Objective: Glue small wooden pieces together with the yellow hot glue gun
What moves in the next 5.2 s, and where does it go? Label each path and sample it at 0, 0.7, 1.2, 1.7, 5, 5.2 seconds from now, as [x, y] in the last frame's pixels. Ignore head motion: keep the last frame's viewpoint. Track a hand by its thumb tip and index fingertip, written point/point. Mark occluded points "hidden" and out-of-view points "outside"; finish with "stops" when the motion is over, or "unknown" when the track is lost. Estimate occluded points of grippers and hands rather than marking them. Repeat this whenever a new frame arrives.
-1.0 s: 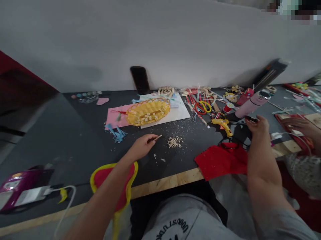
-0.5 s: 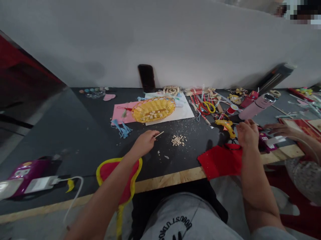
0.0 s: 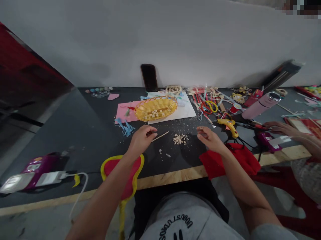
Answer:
yellow hot glue gun: [228, 125] [228, 125] [228, 125] [228, 125] [215, 132] [200, 139]
left hand: [156, 134]/[157, 132] [161, 136]/[164, 134] [163, 132]/[161, 133] unknown
right hand: [198, 136]/[196, 131] [196, 143]/[193, 141] [197, 141]/[193, 141] [197, 142]/[194, 142] [219, 138]/[216, 129] [214, 141]/[206, 132]

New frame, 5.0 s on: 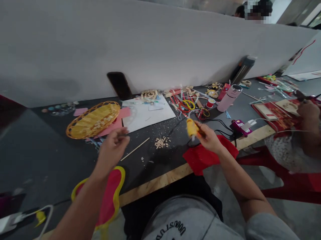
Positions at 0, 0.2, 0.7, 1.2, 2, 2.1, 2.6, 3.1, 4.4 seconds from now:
yellow hot glue gun: [192, 129] [180, 139] [178, 137] [179, 137] [183, 130] [183, 127] [178, 122] [177, 125] [173, 129]
left hand: [131, 137]/[128, 130] [151, 143]/[151, 137] [171, 140]/[169, 131] [174, 142]/[178, 133] [144, 140]/[146, 132] [144, 142]/[147, 135] [159, 139]/[161, 138] [157, 132]/[159, 133] [155, 129]/[154, 129]
right hand: [195, 134]/[192, 126] [192, 138]/[183, 131] [192, 137]/[184, 133] [186, 144]/[181, 134] [184, 135]/[179, 138] [182, 132]/[178, 135] [175, 127]/[173, 130] [175, 129]/[172, 131] [173, 132]/[172, 139]

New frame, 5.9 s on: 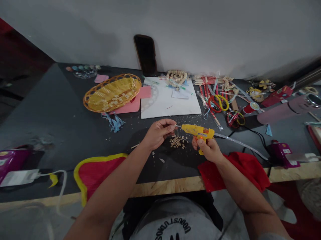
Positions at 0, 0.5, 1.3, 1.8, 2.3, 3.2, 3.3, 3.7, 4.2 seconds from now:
right hand: [199, 139]/[197, 148] [198, 142]/[194, 142] [201, 139]/[193, 140] [202, 143]/[195, 138] [204, 143]/[197, 135] [201, 142]/[194, 133] stops

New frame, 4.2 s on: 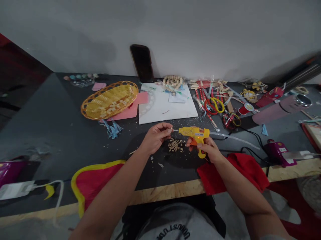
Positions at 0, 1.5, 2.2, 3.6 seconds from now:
yellow hot glue gun: [196, 134] [197, 133] [197, 133] [209, 126]
left hand: [173, 130]/[171, 128] [174, 131]/[172, 129] [174, 131]/[172, 129] [170, 140]/[174, 138]
right hand: [197, 144]/[191, 136] [201, 135]/[196, 148] [202, 133]/[194, 146] [208, 126]/[206, 125]

